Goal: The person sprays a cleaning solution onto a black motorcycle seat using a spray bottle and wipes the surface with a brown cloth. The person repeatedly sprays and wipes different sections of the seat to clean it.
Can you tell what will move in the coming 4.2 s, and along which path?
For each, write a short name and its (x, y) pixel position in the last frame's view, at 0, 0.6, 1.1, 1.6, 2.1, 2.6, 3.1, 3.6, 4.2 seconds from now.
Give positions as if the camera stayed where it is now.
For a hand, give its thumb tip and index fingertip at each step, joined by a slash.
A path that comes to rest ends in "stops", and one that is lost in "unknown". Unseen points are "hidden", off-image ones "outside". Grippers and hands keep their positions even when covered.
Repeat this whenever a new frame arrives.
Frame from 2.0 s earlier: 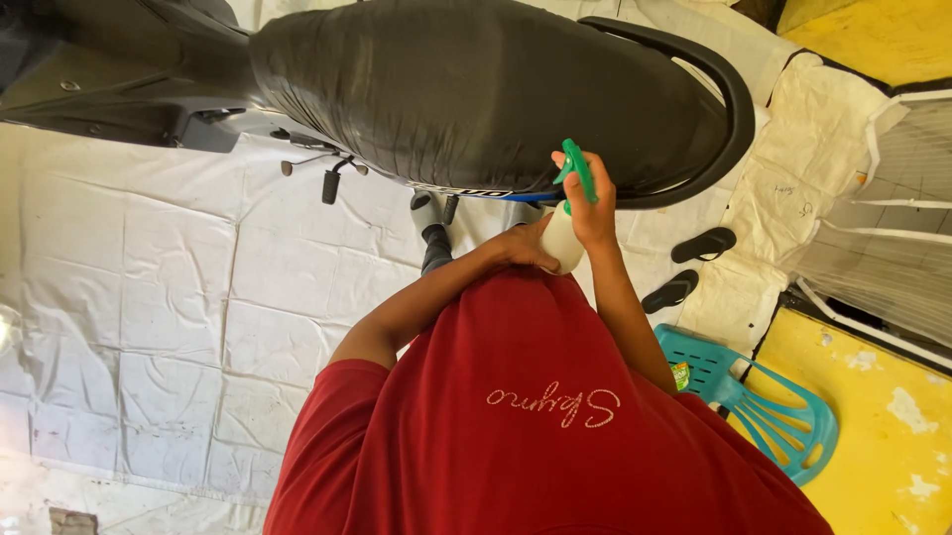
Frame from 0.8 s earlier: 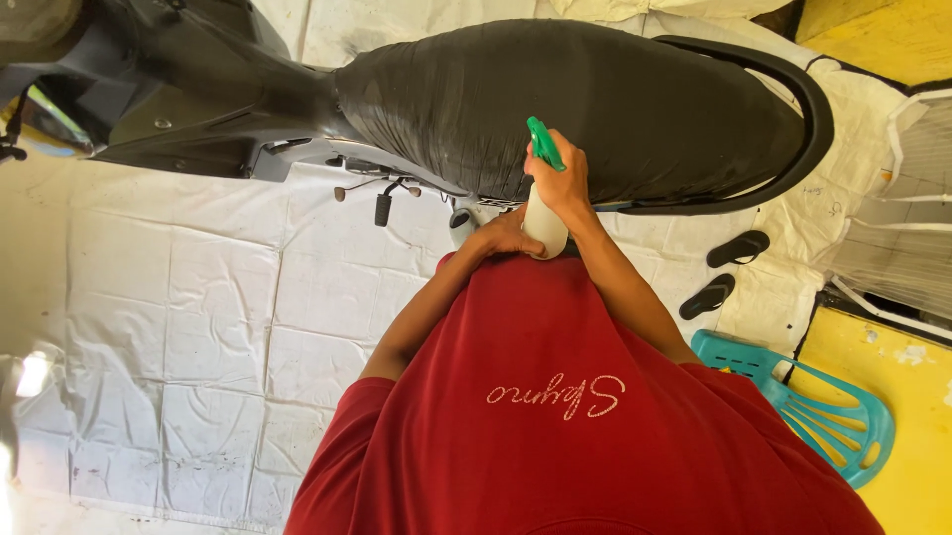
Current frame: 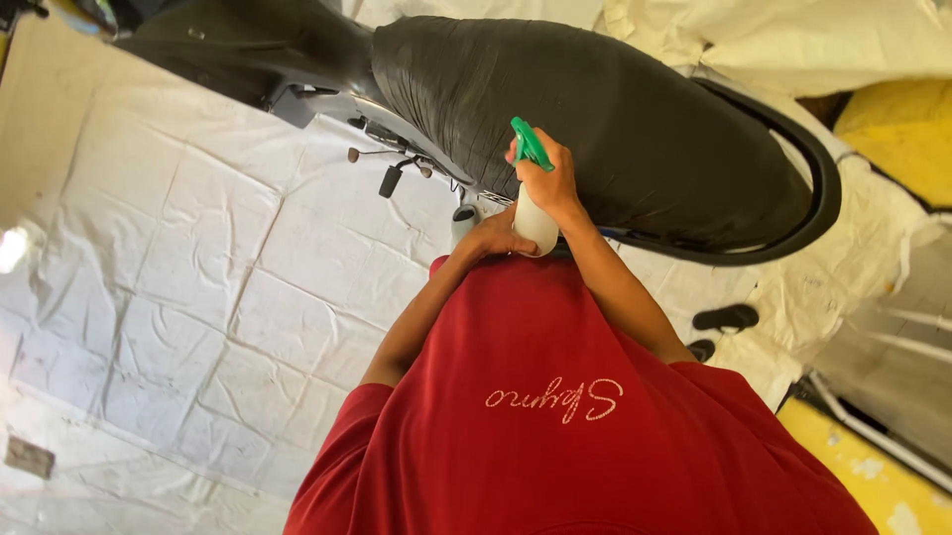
white spray bottle with green trigger: (534, 202) (540, 199) (550, 196) (557, 198) (619, 192) (608, 178) (550, 179) (522, 190) (536, 184)
brown cloth: hidden hidden hidden hidden hidden hidden (446, 182) (421, 172) (405, 156)
left hand: (545, 251)/(530, 204) (570, 240)/(537, 202) (588, 240)/(550, 203) (592, 247)/(555, 205) (638, 256)/(606, 205) (564, 210)/(560, 177) (457, 194)/(435, 153) (393, 172)/(368, 156) (350, 171)/(315, 167)
right hand: (519, 170)/(511, 150) (516, 176)/(508, 170) (522, 180)/(510, 168) (532, 182)/(514, 165) (598, 163)/(581, 143) (605, 153)/(587, 120) (553, 163)/(523, 146) (527, 163)/(479, 147) (532, 147)/(466, 98)

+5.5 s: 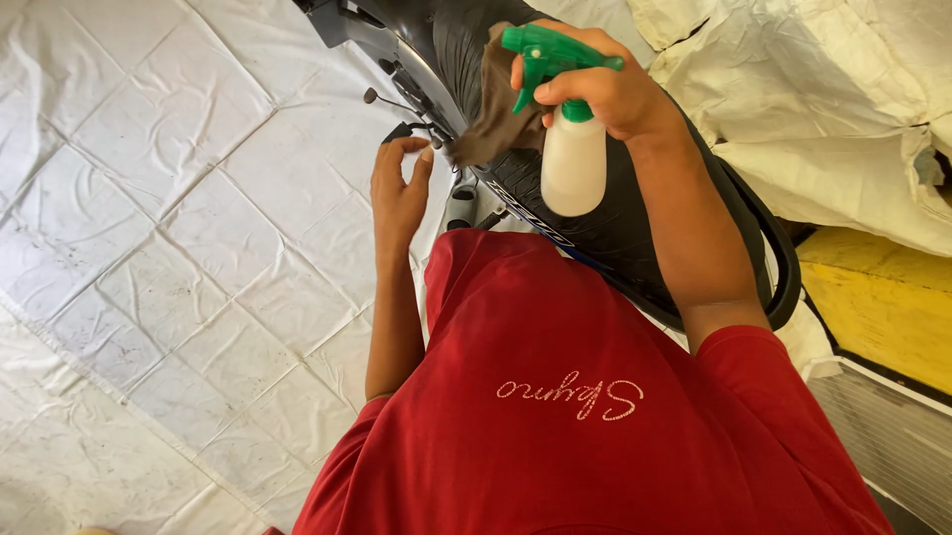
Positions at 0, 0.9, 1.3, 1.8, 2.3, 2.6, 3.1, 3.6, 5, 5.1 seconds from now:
white spray bottle with green trigger: (573, 134) (505, 135) (627, 155) (717, 191) (743, 185) (741, 196) (745, 217) (768, 217) (734, 172) (735, 171)
brown cloth: (497, 107) outside outside (545, 103) (548, 86) (512, 46) (542, 70) (583, 101) (537, 62) (556, 73)
left hand: (431, 156)/(429, 147) (512, 72)/(504, 66) (515, 81)/(508, 64) (546, 112)/(570, 79) (563, 116)/(586, 82) (507, 48)/outside (560, 45)/outside (606, 111)/(608, 67) (586, 76)/(587, 35) (599, 122)/(617, 86)
right hand: (549, 99)/(510, 59) (489, 141)/(478, 120) (628, 152)/(630, 140) (747, 181)/(770, 157) (759, 175)/(788, 154) (741, 185)/(779, 162) (755, 203)/(802, 183) (775, 206)/(815, 186) (732, 156)/(771, 126) (732, 157)/(763, 131)

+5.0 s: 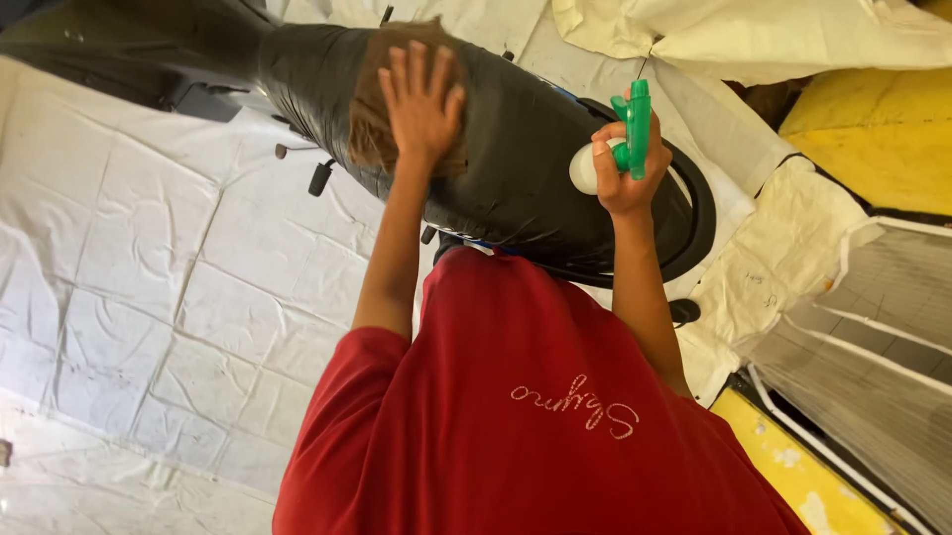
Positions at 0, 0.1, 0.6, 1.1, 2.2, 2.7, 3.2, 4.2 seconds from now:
white spray bottle with green trigger: (611, 156) (612, 155) (615, 156) (629, 154) (555, 127) (564, 136) (563, 133) (579, 164)
brown cloth: (408, 101) (427, 106) (408, 90) (419, 85) (356, 128) (385, 142) (415, 149) (441, 149)
left hand: (459, 89)/(441, 50) (491, 129)/(491, 87) (486, 102)/(483, 60) (464, 60)/(446, 28) (378, 124)/(350, 95) (407, 140)/(389, 110) (449, 155)/(439, 118) (487, 211)/(500, 177)
right hand: (603, 141)/(625, 98) (603, 143)/(620, 106) (611, 139)/(622, 115) (632, 136)/(663, 95) (550, 109)/(566, 54) (560, 112)/(571, 70) (562, 110)/(574, 68) (576, 159)/(582, 102)

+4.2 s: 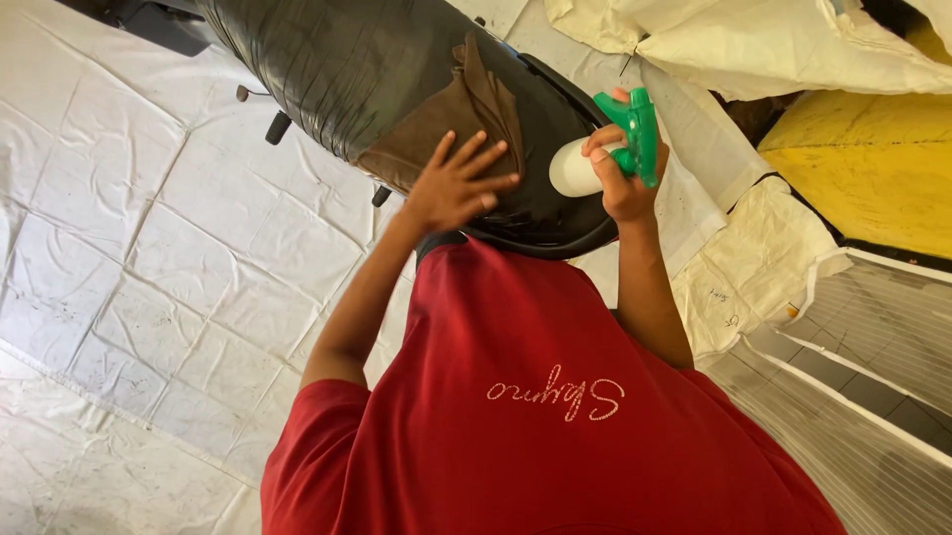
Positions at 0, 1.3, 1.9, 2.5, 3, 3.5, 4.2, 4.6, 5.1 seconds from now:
white spray bottle with green trigger: (601, 160) (610, 174) (620, 180) (626, 169) (628, 165) (635, 151) (641, 143) (624, 136) (609, 143)
brown cloth: (454, 128) (453, 97) (461, 77) (470, 68) (506, 76) (478, 91) (454, 131) (418, 142) (439, 150)
left hand: (493, 199)/(510, 165) (511, 88)/(519, 48) (536, 83)/(534, 63) (524, 113)/(533, 74) (496, 114)/(498, 71) (492, 104)/(467, 66) (491, 156)/(468, 124) (433, 126)/(387, 108) (435, 124)/(420, 98)
right hand: (598, 154)/(613, 96) (619, 180)/(637, 130) (627, 183)/(627, 160) (635, 172)/(634, 149) (636, 164)/(633, 138) (644, 150)/(633, 137) (641, 116)/(646, 89) (612, 107)/(627, 75) (601, 117)/(622, 72)

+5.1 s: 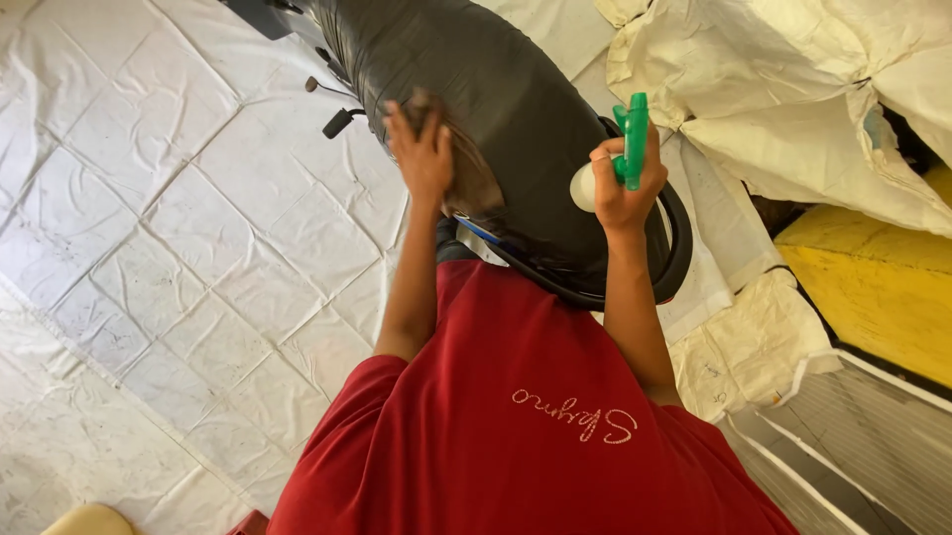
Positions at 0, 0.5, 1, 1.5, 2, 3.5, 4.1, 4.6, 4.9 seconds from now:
white spray bottle with green trigger: (605, 171) (629, 177) (646, 185) (659, 180) (660, 174) (668, 181) (675, 186) stops
brown cloth: (449, 153) (471, 149) (471, 149) (437, 116) (418, 94) (417, 95) (420, 102) (414, 101) (413, 79)
left hand: (451, 128)/(443, 100) (475, 135)/(444, 103) (485, 149)/(455, 113) (463, 127)/(421, 109) (436, 99)/(404, 74) (413, 70)/(375, 54) (416, 75)/(375, 58) (465, 122)/(427, 89) (438, 64)/(395, 37)
right hand: (603, 145)/(630, 107) (625, 152)/(650, 116) (648, 153)/(667, 126) (669, 159)/(688, 122) (666, 152)/(659, 147) (683, 160)/(718, 114) (695, 166)/(751, 126) (683, 171)/(672, 170) (686, 172)/(677, 167)

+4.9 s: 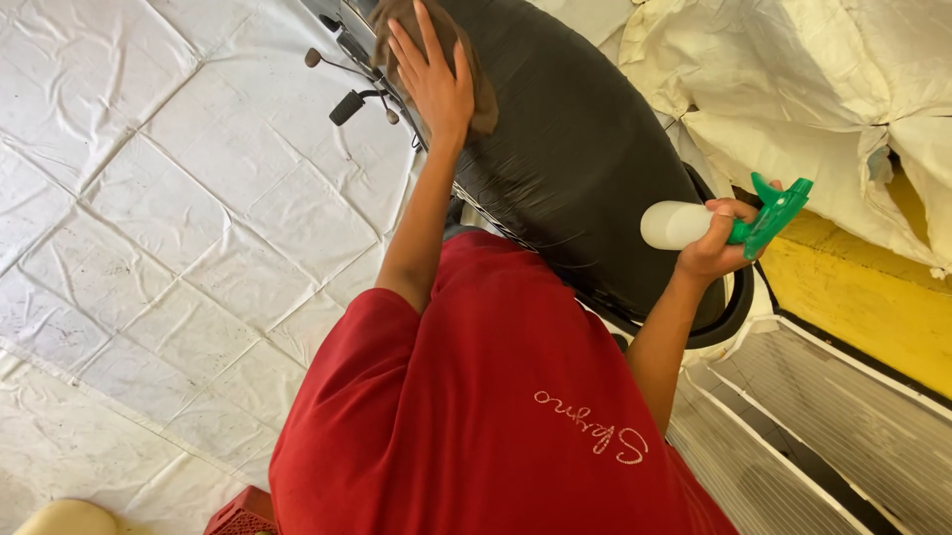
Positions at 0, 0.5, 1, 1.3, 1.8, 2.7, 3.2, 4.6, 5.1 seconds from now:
white spray bottle with green trigger: (711, 227) (704, 219) (694, 217) (701, 241) (694, 241) (695, 228) (694, 228) (688, 231) (685, 232)
brown cloth: (437, 67) (443, 101) (457, 139) (453, 130) (454, 131) (538, 172) (550, 175) (561, 144) (560, 142)
left hand: (465, 52)/(425, 17) (466, 81)/(423, 54) (494, 139)/(467, 102) (519, 181)/(504, 140) (515, 163)/(506, 123) (581, 227)/(586, 180) (596, 224)/(605, 182) (610, 132)/(600, 83) (607, 132)/(598, 92)
right hand: (727, 215)/(718, 209) (716, 205)/(726, 187) (703, 201)/(743, 163) (710, 222)/(731, 197) (706, 219)/(729, 195) (703, 210)/(729, 171) (698, 207)/(734, 167) (684, 220)/(716, 176) (682, 218)/(713, 175)

